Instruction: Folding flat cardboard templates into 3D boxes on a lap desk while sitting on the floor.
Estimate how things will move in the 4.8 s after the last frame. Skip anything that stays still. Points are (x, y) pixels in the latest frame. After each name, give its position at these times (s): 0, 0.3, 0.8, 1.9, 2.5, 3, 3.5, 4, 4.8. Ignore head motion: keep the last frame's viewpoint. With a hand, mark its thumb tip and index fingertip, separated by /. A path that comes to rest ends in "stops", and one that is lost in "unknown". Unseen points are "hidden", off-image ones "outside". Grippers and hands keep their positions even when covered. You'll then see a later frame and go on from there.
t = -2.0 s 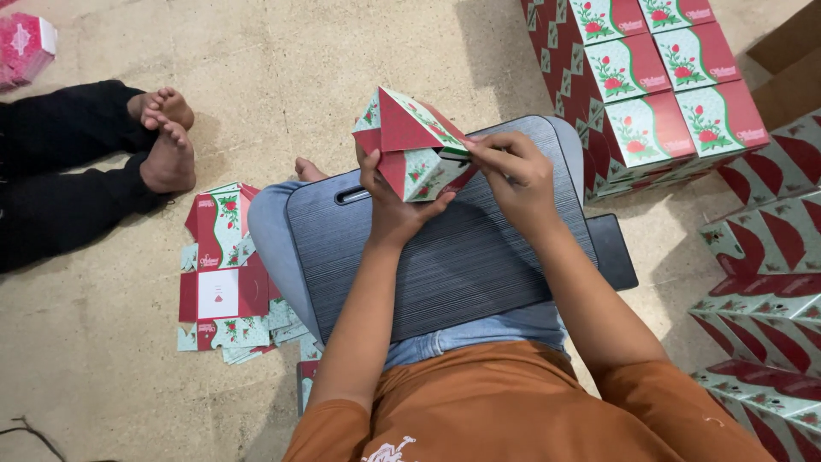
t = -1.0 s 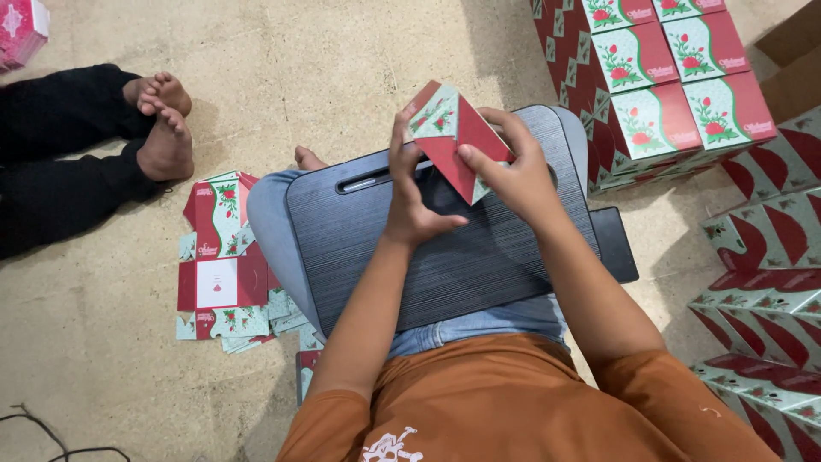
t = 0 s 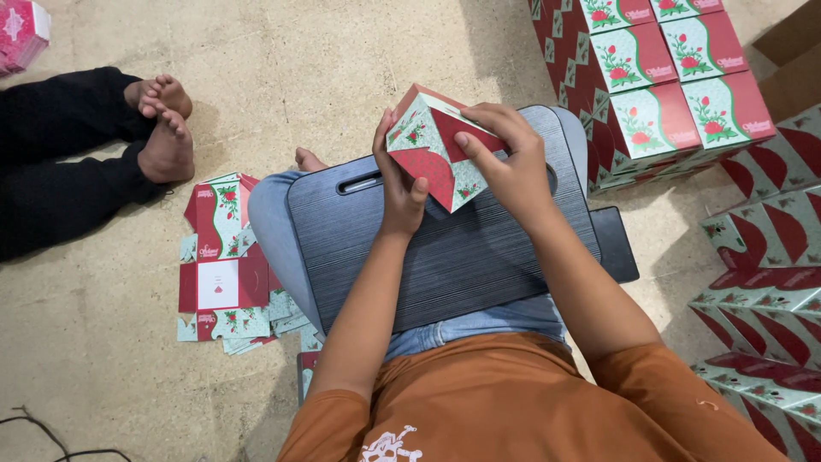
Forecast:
red and mint floral gift box: (443, 146) (440, 144) (426, 137) (441, 141) (434, 142) (440, 142) (432, 143) (440, 126) (443, 110)
left hand: (427, 183)/(384, 118) (434, 187)/(383, 119) (427, 189)/(358, 129) (428, 191)/(373, 128) (424, 192)/(371, 129) (429, 193)/(375, 131) (428, 188)/(371, 129) (451, 172)/(439, 143) (424, 153)/(448, 139)
right hand: (457, 135)/(462, 112) (453, 144)/(451, 115) (462, 139)/(510, 132) (468, 141)/(477, 171) (451, 157)/(457, 172) (458, 148)/(462, 143) (445, 154)/(453, 150) (443, 161)/(457, 157) (445, 168)/(449, 139)

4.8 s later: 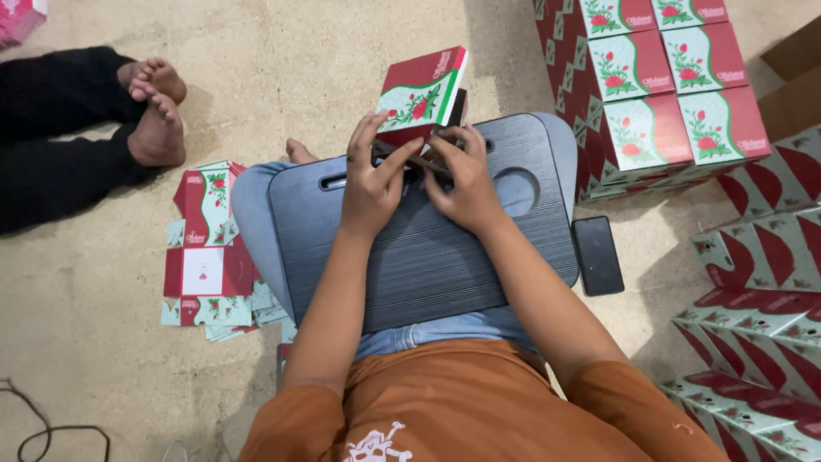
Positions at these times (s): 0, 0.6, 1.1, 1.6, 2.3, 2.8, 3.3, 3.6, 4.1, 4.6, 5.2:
red and mint floral gift box: (421, 109) (437, 114) (436, 120) (437, 121) (407, 121) (418, 144) (415, 144) (412, 146) (410, 149) (398, 154) (393, 155)
left hand: (399, 153)/(422, 139) (415, 160)/(413, 152) (446, 185)/(366, 127) (450, 185)/(359, 134) (434, 182)/(338, 131) (393, 192)/(381, 120) (401, 199)/(383, 124) (378, 197)/(374, 123) (364, 187)/(373, 121) (331, 187)/(363, 121) (323, 177)/(362, 123)
right hand: (424, 168)/(428, 139) (431, 157)/(436, 154) (447, 158)/(453, 146) (443, 161)/(451, 143) (479, 162)/(462, 137) (461, 174)/(447, 138) (460, 164)/(448, 139) (455, 172)/(437, 145) (447, 175)/(430, 161) (414, 181)/(398, 165) (392, 222)/(370, 167)

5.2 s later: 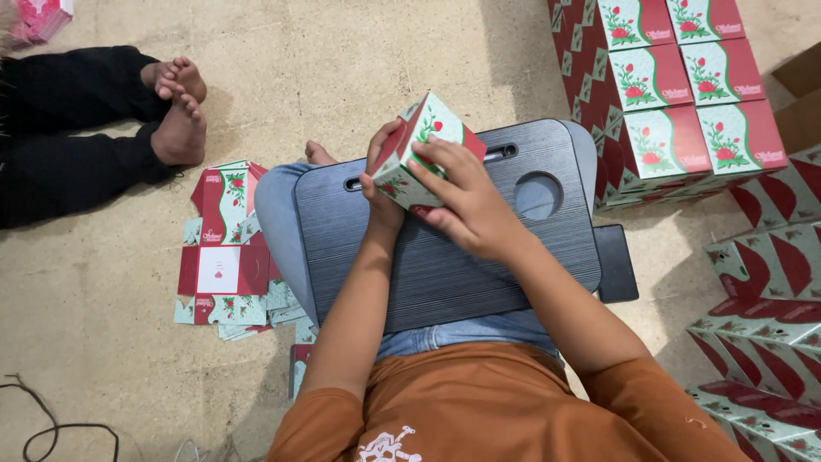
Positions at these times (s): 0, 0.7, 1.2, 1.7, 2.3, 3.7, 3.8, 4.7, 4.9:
red and mint floral gift box: (425, 154) (421, 128) (414, 154) (414, 152) (430, 139) (443, 143) (440, 141) (395, 144) (391, 147)
left hand: (353, 175)/(390, 124) (403, 181)/(386, 117) (367, 161)/(361, 117) (371, 142)/(396, 149) (462, 191)/(365, 124) (467, 190)/(383, 123) (458, 185)/(392, 125) (436, 181)/(377, 117) (425, 184)/(367, 114)
right hand: (427, 218)/(406, 164) (467, 146)/(462, 118) (443, 175)/(448, 142) (458, 159)/(451, 136) (461, 168)/(474, 133) (504, 169)/(482, 131) (503, 168)/(484, 134) (459, 166)/(448, 137) (460, 162)/(447, 136)

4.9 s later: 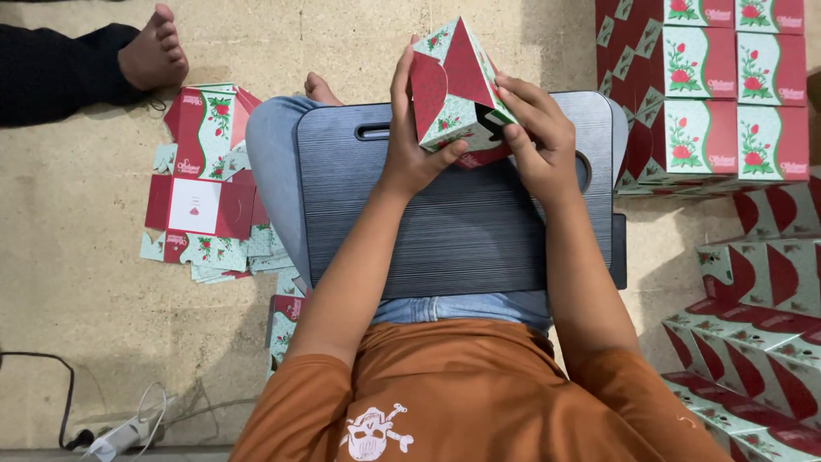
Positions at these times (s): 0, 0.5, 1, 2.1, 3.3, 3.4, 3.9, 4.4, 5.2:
red and mint floral gift box: (458, 92) (454, 78) (442, 91) outside outside outside stops
flat floral cardboard box template: (199, 186) (199, 186) (199, 186) (199, 186) (199, 186) (199, 186) (199, 186) (201, 184) (197, 148)
left hand: (466, 144)/(408, 47) (444, 128)/(413, 47) (419, 102)/(377, 40) (436, 99)/(424, 77) (453, 105)/(446, 85) (454, 104)/(447, 85) (246, 131)/(229, 106) (225, 238)/(181, 261) (185, 217)/(170, 218)
right hand: (510, 125)/(499, 90) (481, 169)/(478, 92) (465, 147)/(449, 132) (677, 23)/(750, 29) outside outside (490, 136)/(498, 92) (498, 128)/(501, 96) (507, 131)/(505, 102)

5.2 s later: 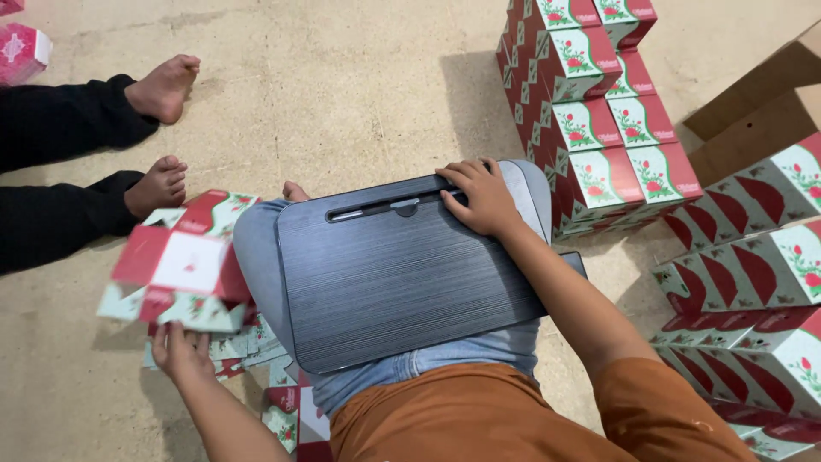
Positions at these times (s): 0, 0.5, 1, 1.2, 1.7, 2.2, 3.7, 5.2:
flat floral cardboard box template: (187, 257) (216, 193) (111, 225) (241, 252) (336, 249) (357, 238) (379, 244) (378, 250)
left hand: (176, 321)/(162, 325) (190, 238)/(181, 239) (123, 221)/(140, 220) (283, 210)/(288, 195) (422, 218)/(419, 183) (427, 208)/(425, 177) (430, 227)/(445, 201) (446, 228)/(437, 204)
right hand: (442, 193)/(436, 172) (433, 194)/(427, 172) (430, 194)/(424, 173) (430, 193)/(425, 173) (434, 190)/(433, 176) (441, 221)/(454, 196) (475, 219)/(447, 211) (495, 265)/(490, 242)

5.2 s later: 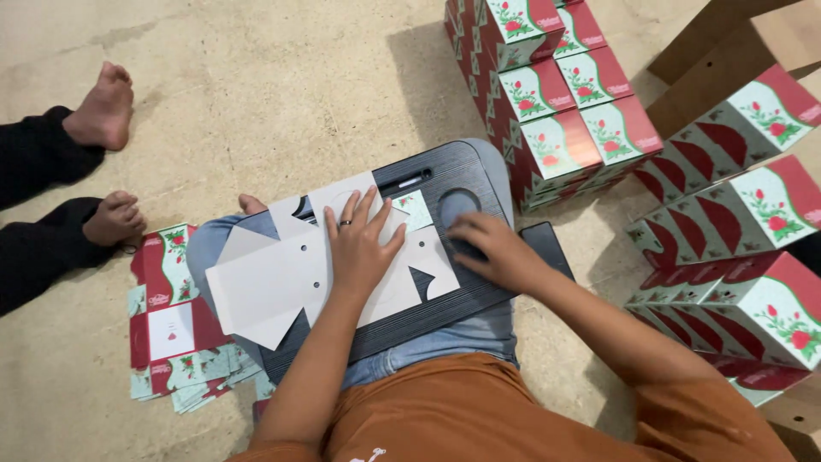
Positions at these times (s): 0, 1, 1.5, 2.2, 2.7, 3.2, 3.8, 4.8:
flat floral cardboard box template: (327, 263) (315, 266) (318, 265) (321, 266) (335, 234) (346, 223) (348, 236) (348, 239)
left hand: (402, 227)/(390, 202) (391, 233)/(401, 214) (405, 233)/(403, 215) (399, 227)/(406, 213) (374, 229)/(373, 202) (371, 230)/(363, 201) (373, 240)/(367, 217) (375, 243)/(379, 230)
right hand: (457, 257)/(448, 234) (417, 245)/(429, 211) (430, 243)/(432, 207) (430, 246)/(428, 206) (442, 208)/(450, 173) (450, 252)/(452, 219) (433, 285)/(427, 234) (376, 262)/(398, 200)

